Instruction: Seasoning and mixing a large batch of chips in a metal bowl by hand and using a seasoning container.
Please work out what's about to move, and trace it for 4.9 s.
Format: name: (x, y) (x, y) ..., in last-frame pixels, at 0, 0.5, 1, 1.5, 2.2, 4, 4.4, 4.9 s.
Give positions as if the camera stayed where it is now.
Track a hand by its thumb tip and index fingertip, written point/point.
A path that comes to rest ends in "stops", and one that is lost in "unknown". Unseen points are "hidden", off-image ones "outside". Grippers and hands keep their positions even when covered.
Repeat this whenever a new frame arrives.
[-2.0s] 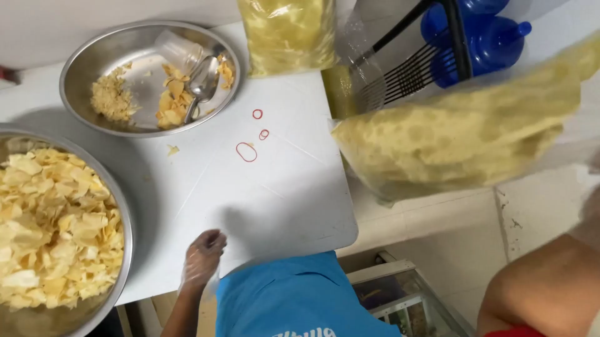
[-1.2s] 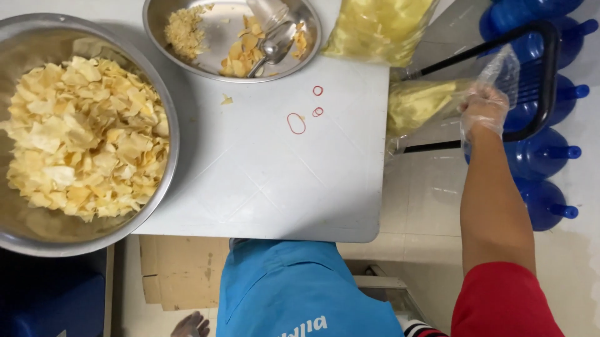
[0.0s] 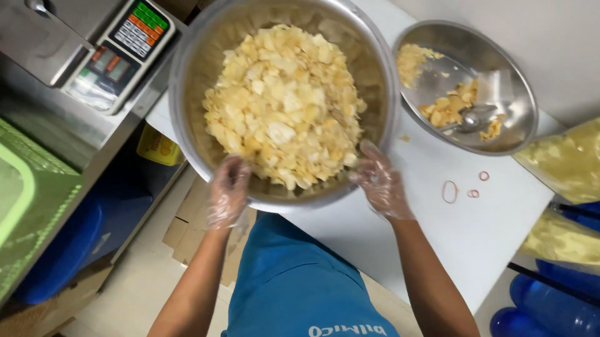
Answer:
large metal bowl of chips: (284, 101) (289, 98) (292, 99) (293, 104) (295, 109) (293, 142) (302, 65) (302, 140)
left hand: (248, 166)/(241, 158) (201, 95)/(201, 84) (189, 100)/(186, 89) (237, 162)/(236, 149) (171, 96)/(176, 103) (155, 115)/(161, 110) (88, 77)/(101, 103) (166, 64)/(175, 84)
right hand: (349, 176)/(366, 147) (259, 106)/(266, 89) (311, 151)/(318, 129) (285, 184)/(295, 175) (402, 107)/(402, 116) (423, 168)/(416, 167) (474, 151)/(452, 170) (438, 177)/(423, 190)

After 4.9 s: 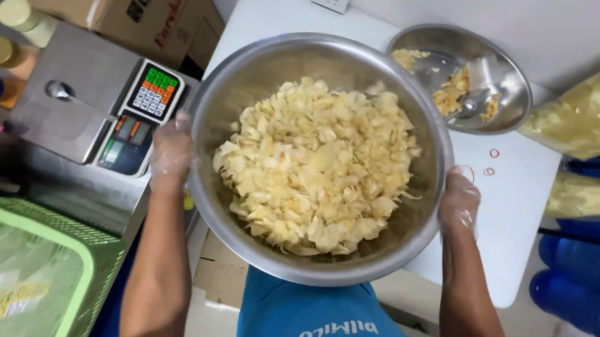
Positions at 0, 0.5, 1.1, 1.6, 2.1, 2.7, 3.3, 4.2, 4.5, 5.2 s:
large metal bowl of chips: (319, 159) (323, 150) (313, 141) (305, 128) (301, 123) (298, 118) (304, 126) stops
left hand: (187, 120)/(197, 137) (180, 136)/(190, 150) (181, 126)/(189, 134) (203, 133)/(204, 143) (214, 134)/(204, 134) stops
right hand: (462, 168)/(447, 181) (467, 156)/(456, 168) (434, 156)/(429, 167) (392, 153)/(405, 143) (307, 137)/(303, 123) (348, 132)/(360, 135) (332, 131)/(346, 133) (347, 118)/(350, 120) (307, 130)/(312, 120) (297, 140)/(305, 129)

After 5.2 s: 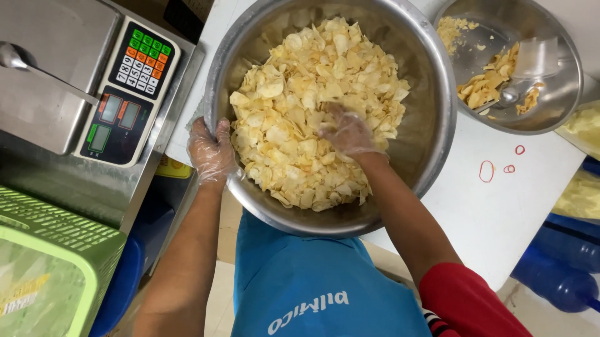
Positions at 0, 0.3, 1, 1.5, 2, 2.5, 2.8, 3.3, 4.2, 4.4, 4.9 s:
right hand: (319, 132)/(327, 117) (349, 149)/(353, 140) (323, 127)/(327, 119) (324, 119)/(334, 111) (419, 116)/(422, 111) (526, 110)/(530, 103) (496, 102)/(494, 100) (373, 88)/(361, 93) (362, 105)/(366, 93) (363, 90)/(374, 67) (373, 154)/(387, 138)

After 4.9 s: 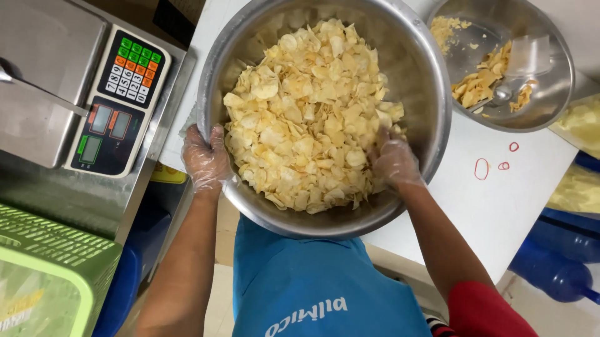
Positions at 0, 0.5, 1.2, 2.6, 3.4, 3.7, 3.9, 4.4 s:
large metal bowl of chips: (324, 112) (327, 114) (339, 125) (331, 121) stops
glass jar of pale seasoning powder: hidden hidden outside outside outside outside (163, 170) (324, 218)
pale yellow jar lid: hidden hidden outside outside outside outside (87, 159) (310, 232)
left hand: (218, 127)/(206, 128) (218, 128)/(203, 127) (211, 120)/(212, 125) outside outside outside (179, 177)/(179, 103) (327, 229)/(316, 173)
right hand: (368, 156)/(382, 139) (371, 119)/(384, 114) (352, 170)/(351, 162) (322, 185)/(333, 167) (273, 159)/(292, 143) (228, 107)/(208, 89) (286, 134)/(211, 104) (361, 183)/(314, 155)

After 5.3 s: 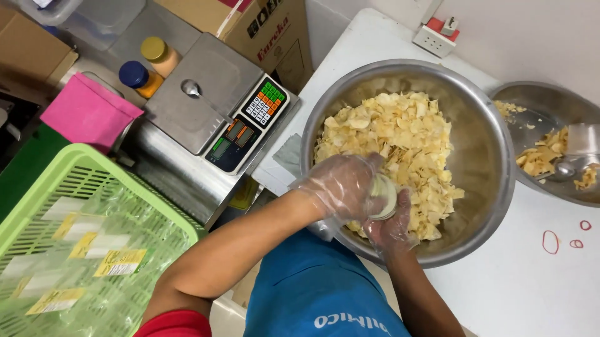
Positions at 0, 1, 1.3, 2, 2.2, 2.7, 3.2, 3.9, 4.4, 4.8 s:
glass jar of pale seasoning powder: (380, 197) (385, 175) (387, 172) (386, 150) (358, 147) (319, 145) (259, 128) (197, 144) (188, 143) (185, 155)
pale yellow jar lid: (371, 187) (322, 136) (213, 87) (66, 100) (78, 99) stops
left hand: (387, 204)/(374, 176) (304, 118)/(333, 111) (211, 86)/(201, 84) (115, 79)/(68, 60) (256, 115)/(244, 87) (303, 166)/(306, 113) (276, 151)/(253, 111) (219, 159)/(186, 125) (213, 157)/(177, 125) (211, 166)/(172, 138)
right hand: (406, 185)/(381, 174) (419, 171)/(381, 151) (414, 166)/(379, 152) (407, 147)/(377, 136) (378, 133)/(347, 124) (351, 134)/(320, 138) (291, 101)/(283, 113) (228, 37)/(252, 57) (231, 37)/(253, 58) (209, 109)/(215, 110)

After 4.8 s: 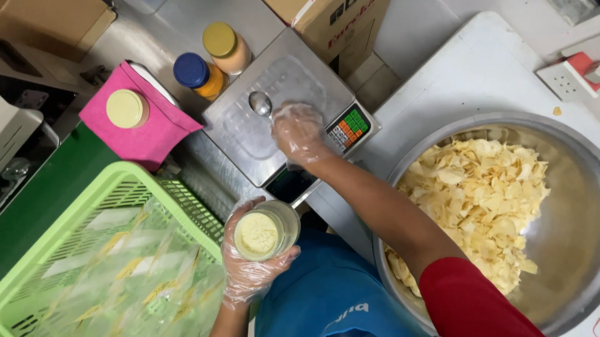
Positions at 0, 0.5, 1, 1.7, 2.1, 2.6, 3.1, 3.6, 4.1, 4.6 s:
glass jar of pale seasoning powder: (266, 231) (319, 256) (442, 306) (487, 300) (502, 304) (514, 311) (509, 300) (502, 295) (502, 294) (492, 292)
long metal spoon: (270, 116) (399, 192) (496, 313) outside outside outside outside outside outside outside
left hand: (296, 252)/(251, 204) (342, 283)/(310, 227) (453, 331)/(443, 271) (488, 320)/(488, 274) (498, 330)/(506, 279) (506, 336)/(521, 287) (500, 325)/(506, 277) (492, 317)/(498, 271) (492, 316)/(498, 271) (490, 318)/(490, 269)
right hand: (274, 127)/(280, 127) (389, 192)/(388, 191) (490, 316)/(485, 302) outside outside outside outside outside outside outside

